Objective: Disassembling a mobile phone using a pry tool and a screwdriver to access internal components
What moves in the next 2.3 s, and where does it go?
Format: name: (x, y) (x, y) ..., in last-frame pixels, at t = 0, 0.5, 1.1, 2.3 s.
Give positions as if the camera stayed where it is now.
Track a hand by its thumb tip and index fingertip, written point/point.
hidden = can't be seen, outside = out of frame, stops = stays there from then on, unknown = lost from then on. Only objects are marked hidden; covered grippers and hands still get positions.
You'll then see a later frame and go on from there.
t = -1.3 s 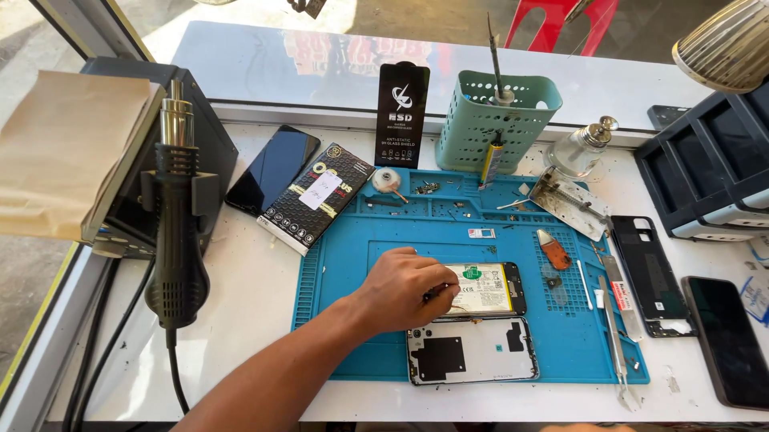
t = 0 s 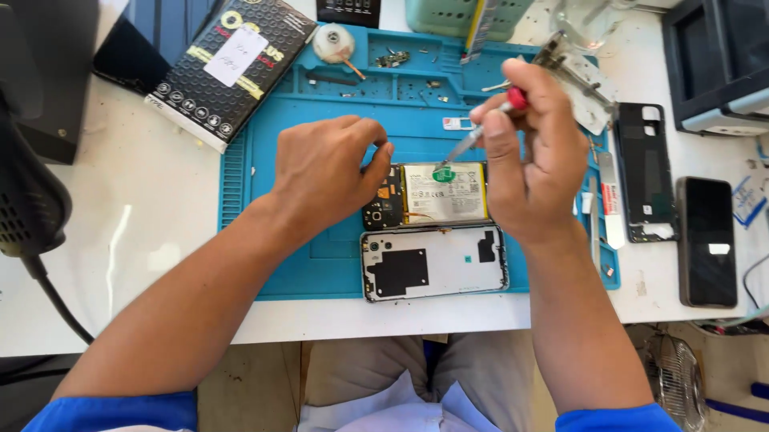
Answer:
red-capped precision screwdriver: (483, 128) (427, 126) stops
left hand: (388, 143)/(377, 149) (386, 155)/(352, 171) stops
right hand: (496, 118)/(509, 72) (437, 114)/(444, 74) (441, 114)/(453, 75) (425, 132)/(441, 89)

